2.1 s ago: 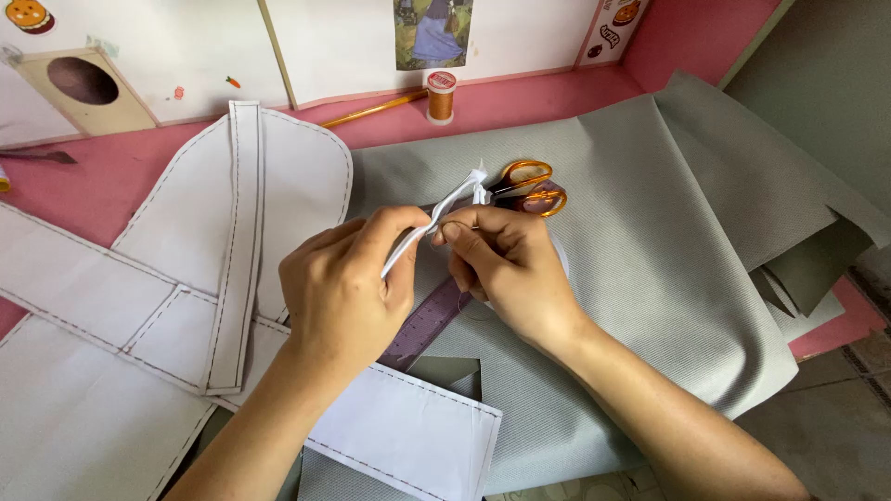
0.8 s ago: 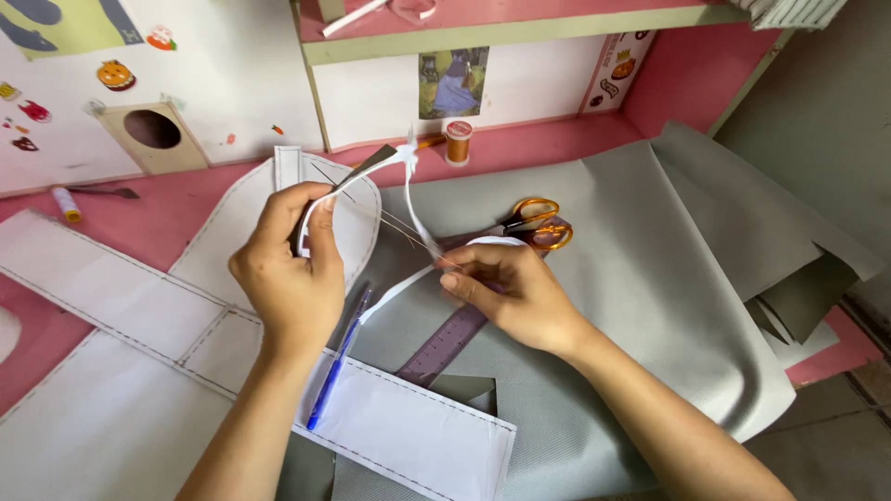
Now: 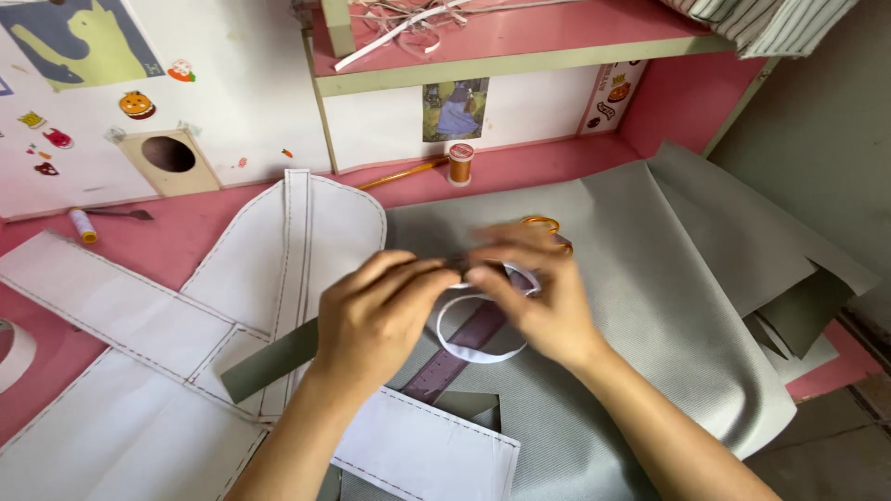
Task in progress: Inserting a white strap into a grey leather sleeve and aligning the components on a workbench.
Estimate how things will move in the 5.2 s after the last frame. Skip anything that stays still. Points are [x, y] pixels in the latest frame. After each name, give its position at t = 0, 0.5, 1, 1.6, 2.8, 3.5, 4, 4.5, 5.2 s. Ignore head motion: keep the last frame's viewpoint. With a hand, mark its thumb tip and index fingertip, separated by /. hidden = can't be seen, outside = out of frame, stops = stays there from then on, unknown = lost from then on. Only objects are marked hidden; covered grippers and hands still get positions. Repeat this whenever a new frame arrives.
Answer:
grey leather strip with white zipper strap: [457, 273] [457, 303] [441, 319] [424, 335] [444, 277] [451, 275] [453, 271] [468, 270] [395, 229]
sewing needle with thread: [496, 205] [573, 204] [648, 175] [644, 188] [474, 259] [453, 274] [455, 273] [463, 269] hidden
left hand: [444, 276]/[456, 276] [443, 295]/[454, 287] [420, 309]/[428, 309] [406, 319]/[414, 324] [425, 289]/[429, 279] [436, 284]/[444, 270] [436, 284]/[444, 274] [446, 286]/[460, 292] [370, 229]/[376, 242]
right hand: [467, 272]/[469, 259] [574, 200]/[571, 212] [655, 182]/[634, 194] [647, 190]/[629, 203] [486, 270]/[475, 265] [461, 285]/[451, 291] [468, 282]/[452, 287] [470, 275]/[462, 289] [479, 274]/[477, 283]

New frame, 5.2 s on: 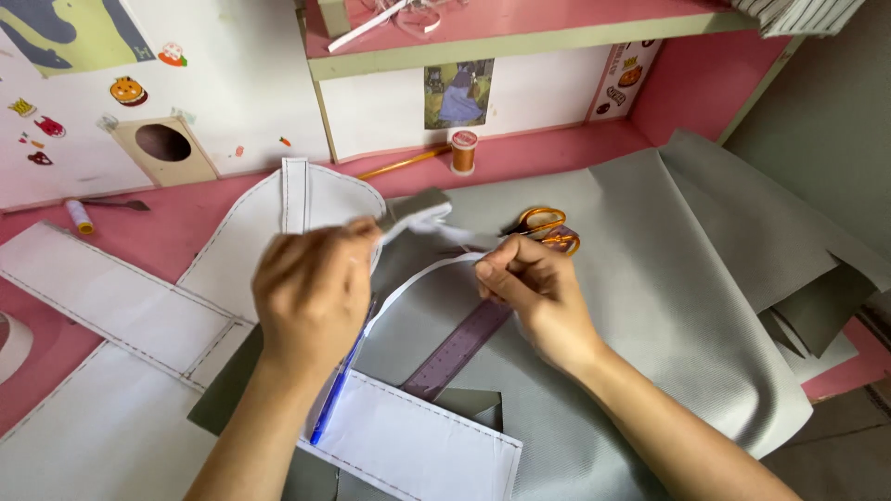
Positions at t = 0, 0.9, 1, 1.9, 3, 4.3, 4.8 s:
grey leather strip with white zipper strap: [390, 223] [470, 276] [474, 277] [475, 284] [476, 300] [475, 310] [481, 296]
left hand: [363, 223]/[370, 237] [450, 283]/[466, 295] [451, 285]/[470, 297] [458, 285]/[472, 302] [456, 284]/[463, 302] [466, 289]/[474, 305] [471, 295]/[473, 306]
right hand: [481, 269]/[478, 278] [495, 267]/[498, 262] [494, 270]/[493, 265] [490, 277]/[491, 275] [483, 281]/[484, 279] [493, 279]/[498, 278] [494, 296]/[507, 294]

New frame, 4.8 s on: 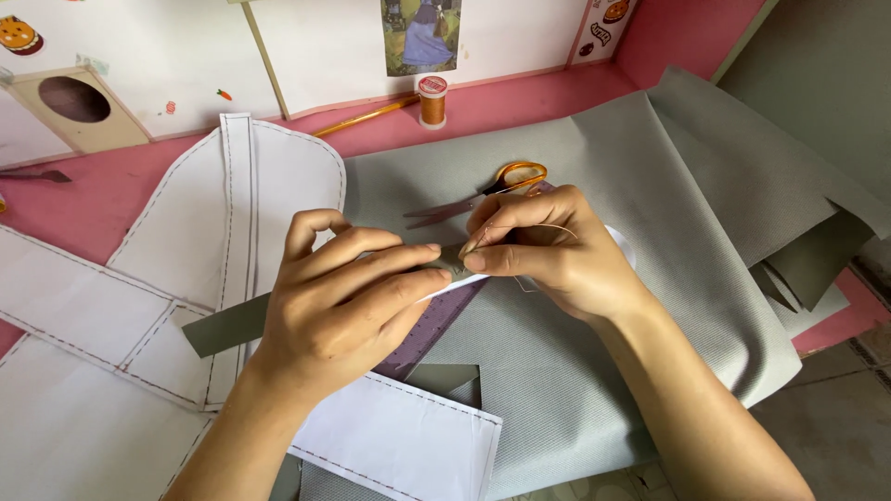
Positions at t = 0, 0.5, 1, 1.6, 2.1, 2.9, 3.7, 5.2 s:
grey leather strip with white zipper strap: [451, 266] [447, 271] [440, 270] [441, 284] [425, 254] [415, 240] [159, 139] [442, 209]
sewing needle with thread: [464, 256] [455, 261] [439, 256] [442, 255] [548, 131] [515, 164] [461, 263] hidden
left hand: [439, 265]/[441, 278] [421, 255]/[437, 274] [422, 261]/[423, 260] [430, 272]/[432, 272] [395, 250]/[408, 240] [387, 245]/[392, 235] [137, 139]/[130, 141] [405, 239]/[429, 245]
right hand: [467, 264]/[481, 261] [454, 269]/[461, 267] [445, 259]/[436, 263] [443, 259]/[458, 275] [541, 136]/[553, 121] [524, 164]/[511, 177] [463, 268]/[465, 271] [469, 206]/[501, 237]

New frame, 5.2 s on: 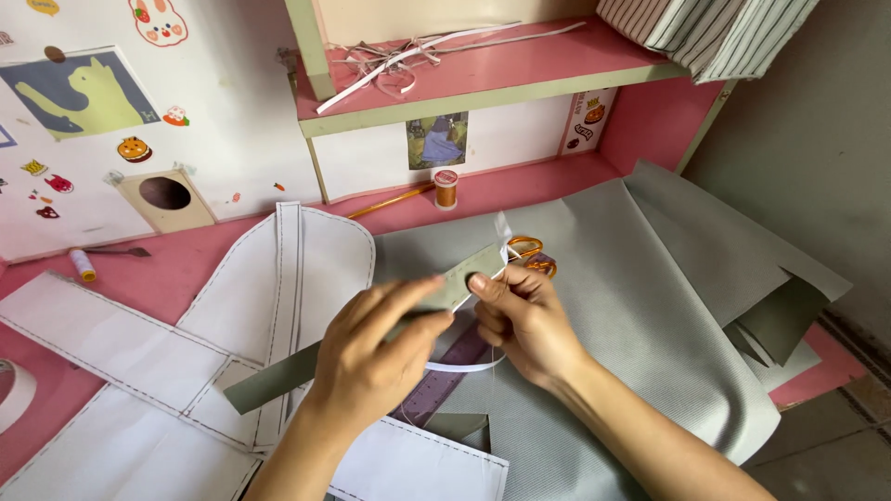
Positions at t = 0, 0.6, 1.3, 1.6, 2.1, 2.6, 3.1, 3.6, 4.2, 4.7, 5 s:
grey leather strip with white zipper strap: [452, 285] [436, 298] [442, 276] [440, 278] [447, 287] [445, 292] [432, 290] [433, 300] [434, 294] [446, 291] [433, 297]
left hand: [424, 310]/[443, 315] [433, 318]/[423, 346] [376, 327]/[379, 337] [358, 340]/[363, 341] [434, 313]/[429, 293] [432, 326]/[435, 300] [431, 311]/[437, 310] [439, 309]/[439, 321] [435, 310]/[425, 266] [430, 311]/[443, 300] [409, 314]/[428, 294]
right hand: [474, 282]/[500, 307] [463, 284]/[472, 306] [531, 224]/[536, 258] [528, 225]/[536, 260] [484, 250]/[496, 286] [455, 288]/[467, 312] [437, 313]/[434, 316] [421, 345]/[423, 343] [440, 312]/[438, 325] [469, 269]/[477, 298] [469, 287]/[466, 270]

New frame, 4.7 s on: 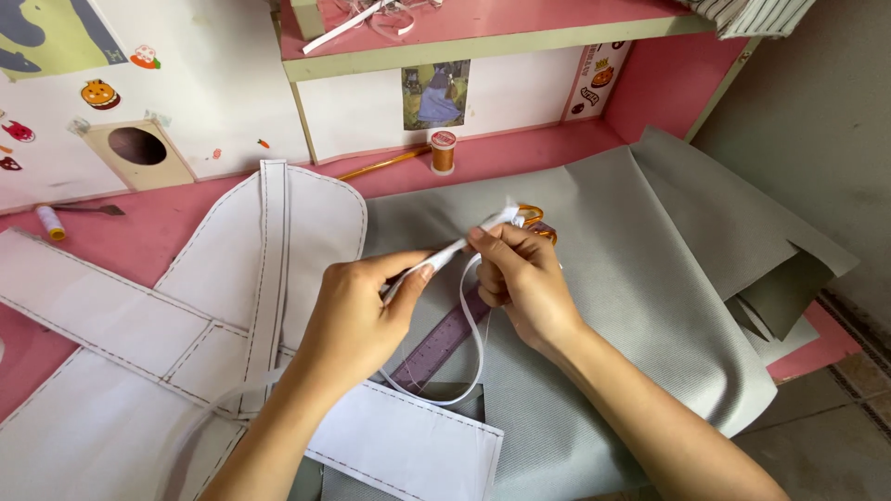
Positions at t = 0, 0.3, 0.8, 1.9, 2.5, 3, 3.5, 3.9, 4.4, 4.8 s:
left hand: [428, 274]/[442, 263] [405, 277]/[425, 256] [417, 271]/[428, 258] [410, 267]/[421, 255] [420, 265]/[427, 255] [427, 260]/[432, 255] [426, 260]/[435, 254] [421, 278]/[438, 277] [419, 260]/[433, 261] [413, 257]/[416, 251]
right hand: [470, 233]/[477, 263] [469, 250]/[466, 233] [447, 265]/[440, 282] [443, 264]/[437, 281] [446, 264]/[438, 282] [446, 263]/[437, 279] [446, 264]/[438, 282] [451, 259]/[445, 283] [453, 257]/[445, 282] [459, 260]/[437, 263]

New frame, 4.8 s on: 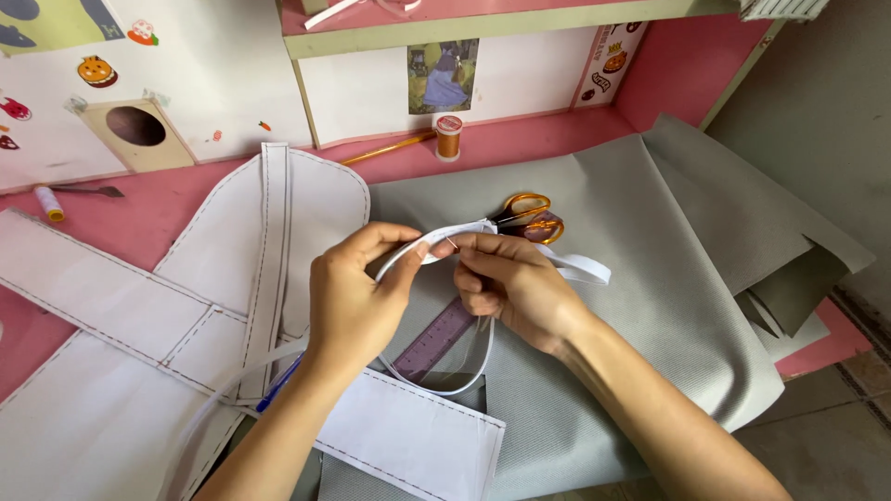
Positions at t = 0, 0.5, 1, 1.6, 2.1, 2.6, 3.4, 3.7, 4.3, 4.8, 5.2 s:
grey leather strip with white zipper strap: [439, 241] [437, 247] [435, 247] [446, 258] [446, 234] [451, 254] [446, 289] [438, 306] [431, 323] [429, 270] [420, 254]
sewing needle with thread: [452, 245] [438, 245] [438, 245] [441, 247] [440, 245] [448, 232] [564, 163] [642, 147] [639, 155] [510, 196] [424, 251]
left hand: [417, 247]/[421, 241] [420, 251]/[423, 243] [422, 249]/[425, 241] [415, 264]/[445, 248] [423, 256]/[437, 255] [424, 247]/[446, 251] [425, 281]/[440, 271] [406, 296]/[414, 280] [402, 307]/[414, 299] [409, 269]/[419, 255] [404, 255]/[417, 239]
right hand: [465, 251]/[442, 254] [455, 258]/[440, 282] [453, 258]/[441, 280] [454, 255]/[441, 282] [445, 260]/[436, 275] [445, 252]/[443, 278] [556, 175]/[549, 181] [642, 156]/[633, 152] [641, 153]/[617, 172] [520, 195]/[511, 187] [436, 264]/[427, 274]

